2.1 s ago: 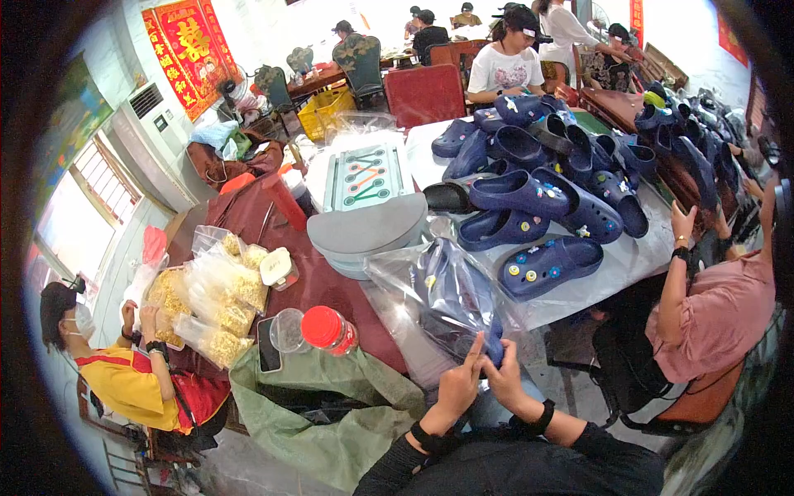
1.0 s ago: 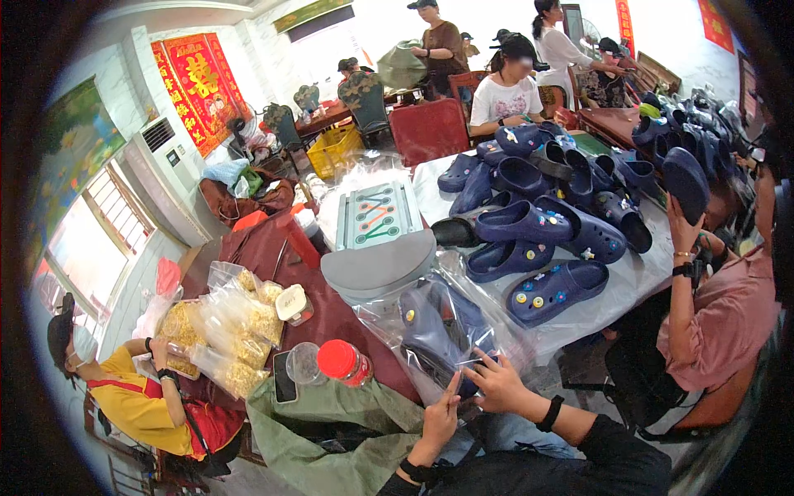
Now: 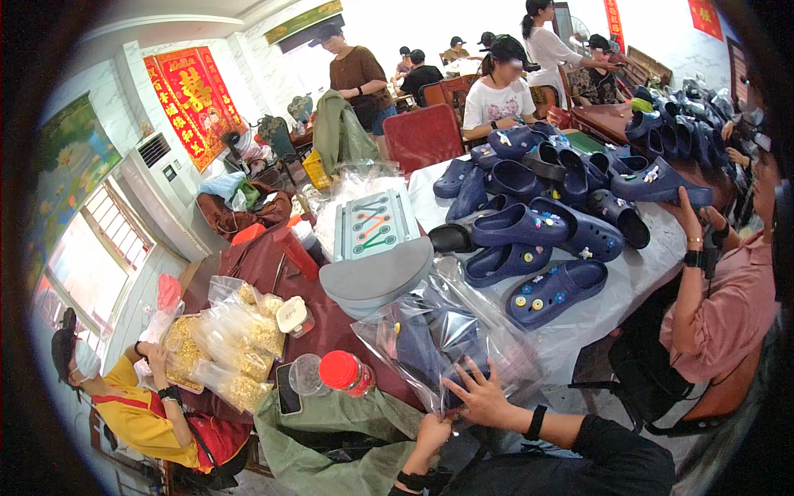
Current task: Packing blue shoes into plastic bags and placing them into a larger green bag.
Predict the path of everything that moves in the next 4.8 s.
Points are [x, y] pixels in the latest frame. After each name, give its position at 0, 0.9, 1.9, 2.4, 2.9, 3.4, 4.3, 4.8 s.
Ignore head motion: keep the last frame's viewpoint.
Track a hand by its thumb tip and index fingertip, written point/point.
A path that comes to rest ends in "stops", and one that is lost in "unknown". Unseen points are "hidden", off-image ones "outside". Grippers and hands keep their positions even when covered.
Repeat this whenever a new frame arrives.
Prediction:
pair of navy clogs in a clear plastic bag: [440, 343] [438, 346] [389, 389] [453, 344] [258, 431] [327, 455] [332, 457] [338, 486]
large green woven sack: [335, 440] [335, 440] [335, 440] [334, 446] [308, 460] [339, 443] [342, 436] [344, 444]
left hand: [453, 413]/[455, 414] [457, 408]/[457, 420] [476, 417]/[486, 422] [382, 451]/[376, 448] [386, 468]/[383, 461] [368, 487]/[364, 481] outside outside
right hand: [453, 413]/[446, 381] [455, 407]/[462, 373] [476, 415]/[461, 385] [517, 360]/[543, 305] [419, 457]/[411, 398] [378, 475]/[340, 451] [389, 461]/[373, 465] [412, 489]/[402, 489]

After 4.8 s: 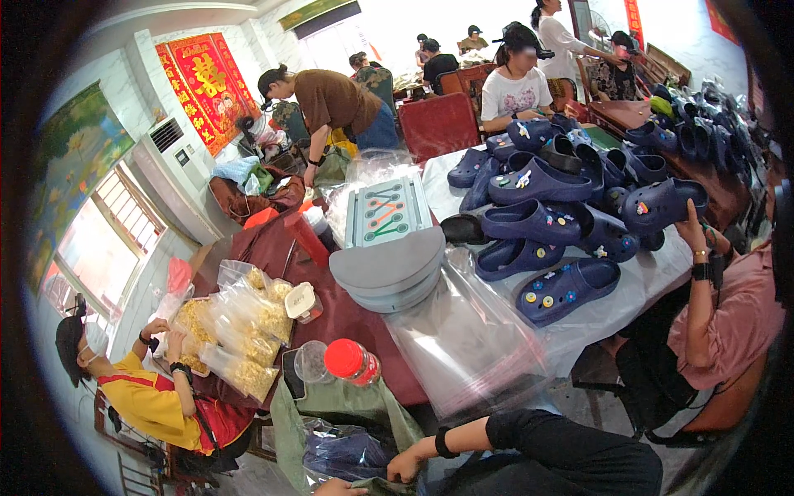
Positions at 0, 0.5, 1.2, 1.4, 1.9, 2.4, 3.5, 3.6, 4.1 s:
navy clog with white and yellow charms: [531, 222] [531, 222] [531, 222] [531, 222] [531, 222] [531, 222] [476, 346] [474, 348] [485, 345]
left hand: [365, 493]/[357, 495] [361, 486]/[351, 490] [363, 396]/[391, 397] [375, 381]/[404, 393] [411, 363]/[425, 368] [467, 392]/[467, 373] [468, 396]/[467, 378] [468, 396]/[466, 377] [466, 382]/[457, 360]
right hand: [410, 481]/[400, 481] [410, 490]/[403, 486] [386, 488]/[361, 465] [399, 480]/[374, 459] [416, 461]/[401, 429] [534, 241]/[537, 212] [495, 374]/[487, 354] [498, 376]/[509, 358] [525, 370]/[520, 349]

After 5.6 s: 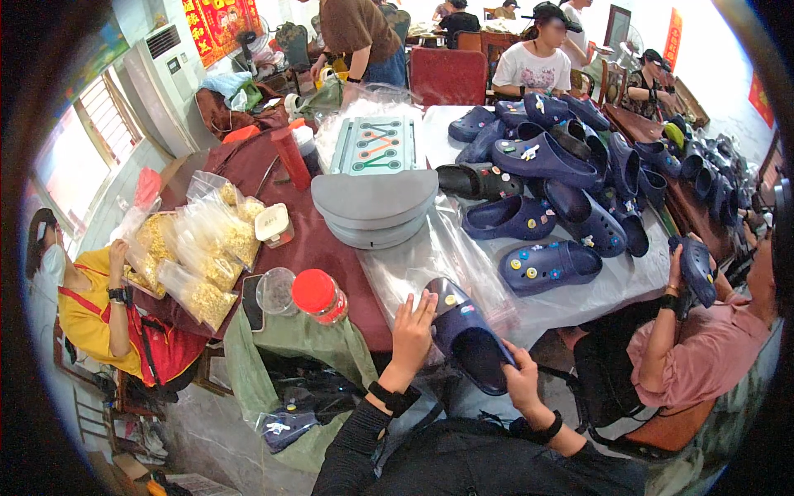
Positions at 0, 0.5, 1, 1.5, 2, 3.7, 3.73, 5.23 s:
navy clog with white and yellow charms: [468, 335] [471, 336] [476, 332] [479, 333] [488, 336] [484, 319] [485, 318] [460, 287]
clear plastic zip bag: [432, 279] [434, 282] [433, 279] [431, 279] [430, 282] [467, 273] [468, 272] [456, 266]
left hand: [428, 319]/[434, 294] [415, 313]/[410, 299] [422, 319]/[418, 306] [427, 332]/[429, 330] [423, 334]/[424, 326] [458, 343]/[462, 310] [458, 342]/[461, 309] [416, 321]/[410, 307]
right hand: [506, 367]/[504, 341] [504, 365]/[500, 348] [507, 361]/[502, 346] [509, 363]/[505, 344] [522, 367]/[518, 347] [512, 356]/[518, 332] [512, 355]/[519, 331] [487, 330]/[489, 312]

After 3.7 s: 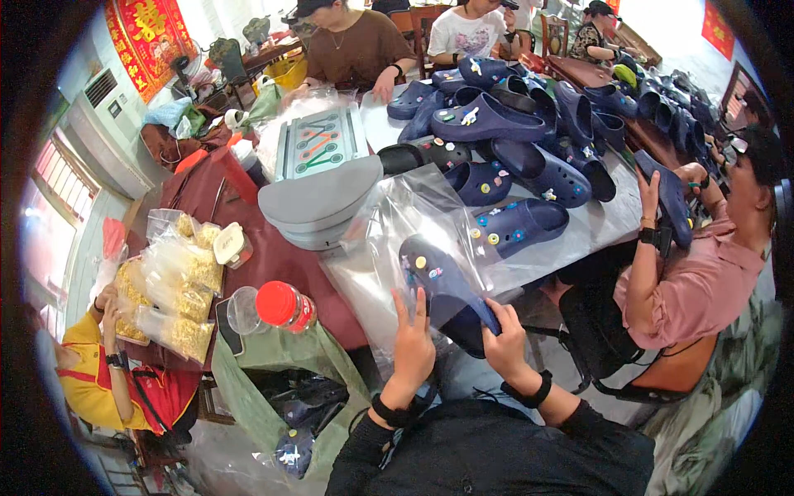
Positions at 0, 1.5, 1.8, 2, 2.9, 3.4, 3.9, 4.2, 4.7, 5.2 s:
navy clog with white and yellow charms: [448, 294] [419, 266] [415, 269] [428, 262] [397, 285] [388, 297] [380, 277] [378, 274] [380, 277] [377, 267]
clear plastic zip bag: [428, 248] [416, 244] [411, 239] [418, 244] [399, 267] [397, 274] [400, 260] [400, 258] [403, 265] [406, 258]
left hand: [431, 322]/[425, 288] [384, 309]/[375, 296] [391, 310]/[382, 304] [400, 317]/[391, 311] [391, 321]/[366, 299] [378, 320]/[354, 302] [397, 323]/[383, 298] [404, 322]/[383, 297] [415, 327]/[371, 295] [409, 328]/[371, 296]
right hand: [489, 324]/[491, 299] [460, 303]/[459, 284] [457, 306]/[457, 285] [461, 303]/[465, 280] [417, 326]/[429, 283] [419, 343]/[415, 293] [415, 337]/[413, 292] [414, 327]/[410, 287] [442, 321]/[429, 311] [452, 191]/[462, 188]

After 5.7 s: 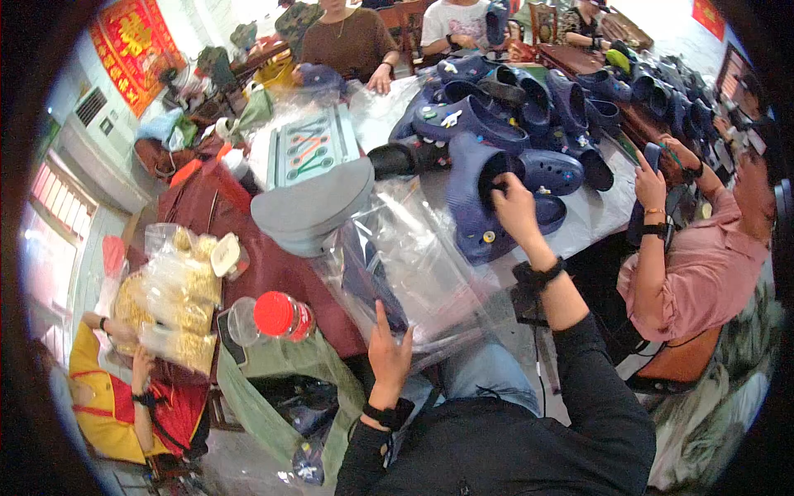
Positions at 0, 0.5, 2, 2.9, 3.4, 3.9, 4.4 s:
navy clog with colorful round charms: [478, 198] [508, 360] [439, 334] [427, 340] [408, 301] [399, 269] [404, 272]
clear plastic zip bag: [399, 267] [393, 269] [390, 256] [386, 262] [386, 272] [384, 272] [389, 279]
left hand: [411, 330]/[373, 302] [408, 326]/[409, 300] [420, 320]/[435, 292] [426, 307]/[443, 285] [438, 322]/[451, 299] [425, 327]/[427, 296] [381, 338]/[375, 339]
right hand: [495, 193]/[502, 185] [530, 353]/[517, 344] [462, 341]/[456, 321] [450, 340]/[442, 311] [438, 326]/[436, 295] [430, 297]/[427, 272] [434, 302]/[432, 279]

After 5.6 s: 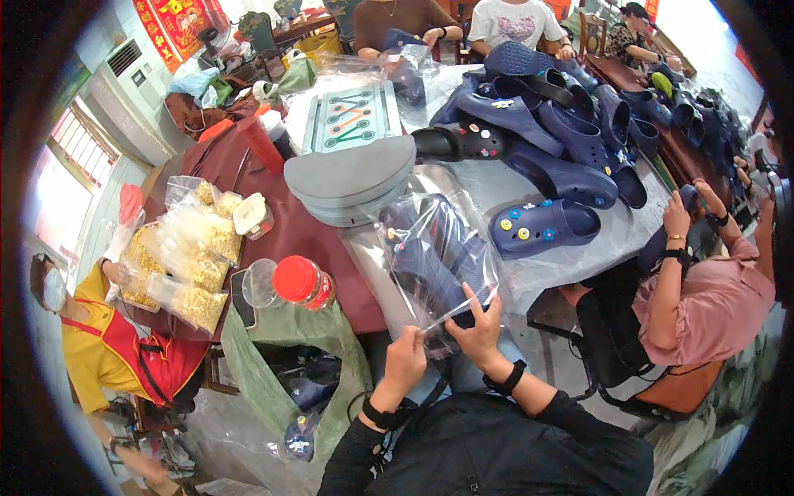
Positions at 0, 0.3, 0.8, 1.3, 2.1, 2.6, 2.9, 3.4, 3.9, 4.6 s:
pair of navy clogs in a clear plastic bag: [300, 435] [300, 435] [300, 435] [300, 435] [300, 435] [300, 435] [300, 435] [317, 425] [319, 409] [317, 411]
navy clog with white and yellow charms: [416, 260] [413, 263] [409, 265] [422, 258] [291, 397] [299, 388] [300, 379] [301, 378] [305, 369] [305, 369]
navy clog with colorful round charms: [457, 254] [454, 252] [440, 244] [450, 237] [290, 378] [304, 369] [308, 360] [309, 359] [324, 356] [324, 356]
clear plastic zip bag: [437, 260] [434, 262] [425, 262] [439, 251] [294, 388] [305, 382] [308, 373] [309, 372] [317, 366] [317, 366]
large green woven sack: [295, 374] [295, 374] [295, 374] [296, 373] [300, 365] [300, 368] [301, 366] [309, 365] [305, 367] [312, 368]
left hand: [423, 334]/[420, 336] [428, 336]/[421, 339] [376, 350]/[362, 328] [348, 394]/[332, 383] [380, 417]/[380, 400] [384, 426]/[391, 398] [384, 424]/[392, 393] [319, 439]/[286, 432] [298, 389]/[287, 378] [284, 410]/[272, 401]
right hand: [447, 320]/[467, 284] [445, 320]/[465, 283] [463, 306]/[480, 262] [491, 293]/[500, 256] [353, 386]/[344, 359] [332, 383]/[343, 343] [345, 374]/[343, 341] [354, 376]/[353, 338] [377, 418]/[382, 411] [394, 413]/[391, 411]

